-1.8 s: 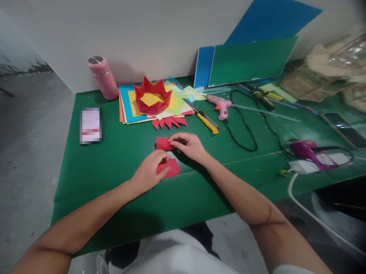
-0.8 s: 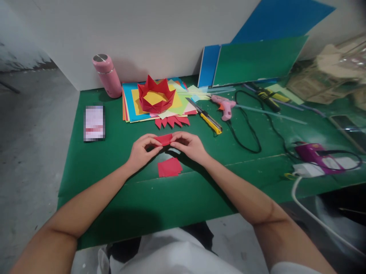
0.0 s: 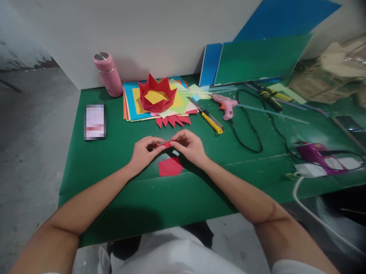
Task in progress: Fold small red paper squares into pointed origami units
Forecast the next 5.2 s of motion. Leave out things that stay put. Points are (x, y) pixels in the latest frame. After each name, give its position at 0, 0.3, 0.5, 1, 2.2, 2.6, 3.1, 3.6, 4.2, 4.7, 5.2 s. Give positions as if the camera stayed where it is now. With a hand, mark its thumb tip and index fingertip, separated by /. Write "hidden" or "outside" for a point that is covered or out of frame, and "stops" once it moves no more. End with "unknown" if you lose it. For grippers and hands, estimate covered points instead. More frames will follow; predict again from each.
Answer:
left hand: (166, 146)/(164, 143) (165, 146)/(165, 145) (165, 146)/(166, 146) (167, 148)/(167, 149) (167, 149)/(163, 146) (168, 148)/(163, 147) (166, 149)/(166, 151) (166, 151)/(163, 153) (164, 156)/(163, 158) (159, 158)/(161, 161) (164, 155)/(168, 155)
right hand: (170, 142)/(174, 140) (171, 142)/(175, 140) (170, 142)/(174, 141) (170, 143)/(173, 141) (167, 146)/(169, 148) (168, 146)/(169, 147) (166, 147)/(170, 150) (166, 147)/(170, 149) (170, 144)/(171, 142) (173, 143)/(172, 143) (167, 148)/(161, 147)

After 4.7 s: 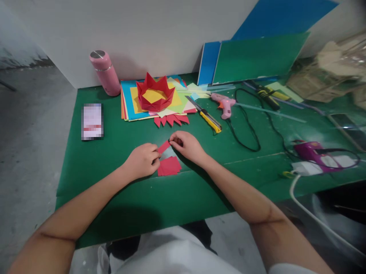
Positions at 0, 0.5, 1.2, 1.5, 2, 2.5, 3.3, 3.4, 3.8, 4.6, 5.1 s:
left hand: (158, 157)/(160, 160) (162, 155)/(166, 155) (162, 153)/(160, 148) (163, 151)/(161, 149) (162, 149)/(160, 151) (161, 149)/(160, 151) (161, 147)/(162, 149) (161, 147)/(163, 149) (161, 148)/(162, 149) (164, 153)/(163, 154) (163, 154)/(162, 153)
right hand: (172, 143)/(171, 143) (165, 148)/(160, 146) (165, 148)/(163, 149) (167, 147)/(166, 150) (165, 152)/(166, 152) (166, 149)/(167, 151) (164, 149)/(166, 151) (164, 149)/(166, 151) (165, 149)/(167, 150) (165, 148)/(167, 149) (169, 151)/(164, 153)

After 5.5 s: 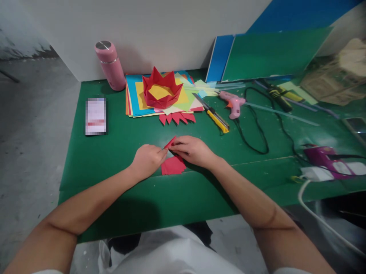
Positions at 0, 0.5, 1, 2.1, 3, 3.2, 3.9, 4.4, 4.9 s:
right hand: (172, 150)/(168, 151) (172, 150)/(169, 151) (171, 150)/(169, 152) (175, 151)/(169, 151) (178, 151)/(171, 152) (180, 146)/(174, 148) (176, 144)/(168, 137) (175, 139)/(170, 134) (175, 139)/(171, 138)

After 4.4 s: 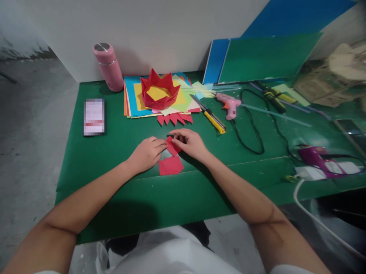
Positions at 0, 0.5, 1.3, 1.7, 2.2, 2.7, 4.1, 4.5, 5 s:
right hand: (172, 139)/(168, 135) (172, 140)/(169, 139) (172, 139)/(171, 142) (172, 139)/(171, 141) (173, 141)/(169, 142) (173, 141)/(168, 143) (180, 141)/(175, 143) (173, 142)/(170, 140) (173, 144)/(171, 143)

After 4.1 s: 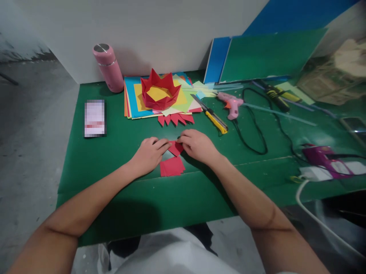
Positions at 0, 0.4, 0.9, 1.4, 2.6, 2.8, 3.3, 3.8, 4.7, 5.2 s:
right hand: (181, 141)/(176, 144) (174, 143)/(172, 141) (175, 145)/(172, 143) (174, 142)/(173, 144) (173, 146)/(170, 146) (174, 146)/(170, 146) (174, 146)/(170, 147) (175, 146)/(171, 147) (175, 146)/(171, 147) (180, 147)/(178, 148)

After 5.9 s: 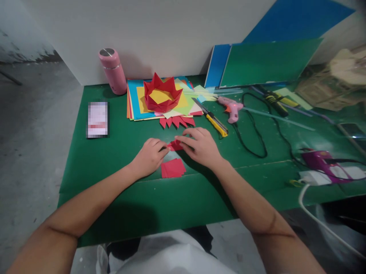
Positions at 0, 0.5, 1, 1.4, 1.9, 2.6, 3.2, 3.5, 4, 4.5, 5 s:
right hand: (181, 142)/(175, 139) (175, 151)/(171, 151) (175, 152)/(172, 151) (176, 153)/(172, 152) (174, 150)/(175, 152) (173, 154)/(171, 154) (172, 151)/(173, 153) stops

